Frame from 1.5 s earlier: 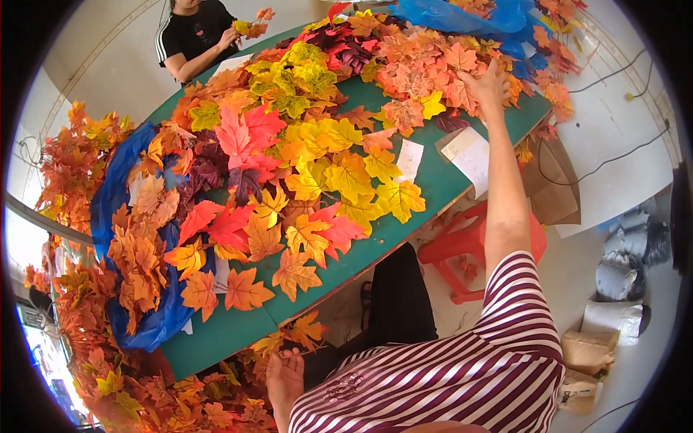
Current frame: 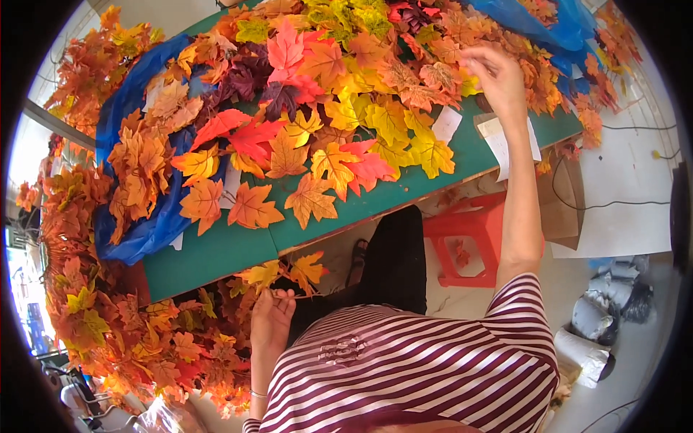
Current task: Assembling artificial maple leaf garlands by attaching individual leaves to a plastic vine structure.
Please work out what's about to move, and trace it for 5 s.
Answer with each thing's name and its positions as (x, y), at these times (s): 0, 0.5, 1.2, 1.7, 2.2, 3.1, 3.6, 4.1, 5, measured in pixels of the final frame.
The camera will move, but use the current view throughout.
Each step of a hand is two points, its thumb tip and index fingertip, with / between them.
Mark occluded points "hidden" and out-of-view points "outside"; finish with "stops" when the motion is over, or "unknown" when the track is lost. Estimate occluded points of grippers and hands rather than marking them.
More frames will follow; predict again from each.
plastic vine garland with maple leaves: (276, 277) (271, 285) (251, 295) (250, 297) (249, 295) (262, 296) (260, 291) (262, 287) (266, 282)
orange maple leaf: (323, 62) (323, 62) (291, 327) (297, 327) (298, 328) (306, 331) (307, 313) (313, 305) (299, 306)
left hand: (265, 290)/(275, 294) (264, 299)/(276, 303) (263, 308)/(279, 310) (259, 309)/(277, 310) (262, 308)/(278, 308) (278, 313)/(286, 314) (273, 308)/(285, 305) (280, 296)/(297, 301) (300, 321)/(311, 322)
right hand: (470, 59)/(460, 52) (365, 56)/(363, 46) (290, 310)/(283, 307) (287, 306)/(281, 299) (289, 306)/(284, 302) (289, 315)/(284, 312) (298, 317)/(289, 298) (303, 297)/(288, 291) (303, 309)/(292, 301)

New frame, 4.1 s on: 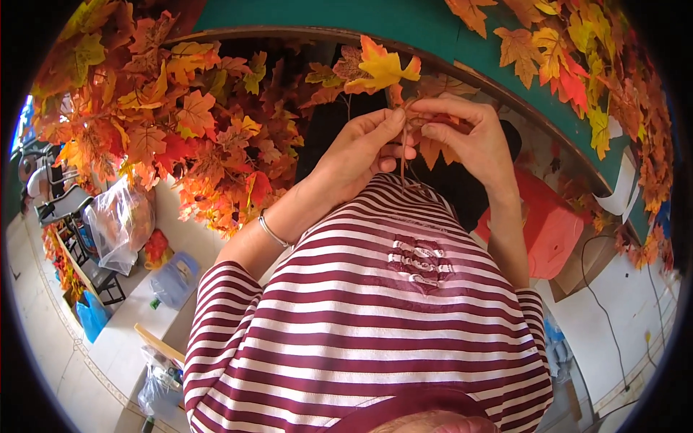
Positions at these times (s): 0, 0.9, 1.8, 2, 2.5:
plastic vine garland with maple leaves: (381, 81) (378, 81) (351, 61) (347, 65) (344, 63)
orange maple leaf: (435, 146) (399, 134) (374, 90) (378, 101) (416, 97)
dark purple maple leaf: hidden hidden outside outside (434, 169)
left hand: (398, 107)/(411, 127) (386, 152)/(392, 161) (336, 88)/(344, 99) (339, 91)/(349, 97) (375, 80)/(388, 90)
right hand: (426, 128)/(414, 109) (400, 141)/(392, 123) outside unknown

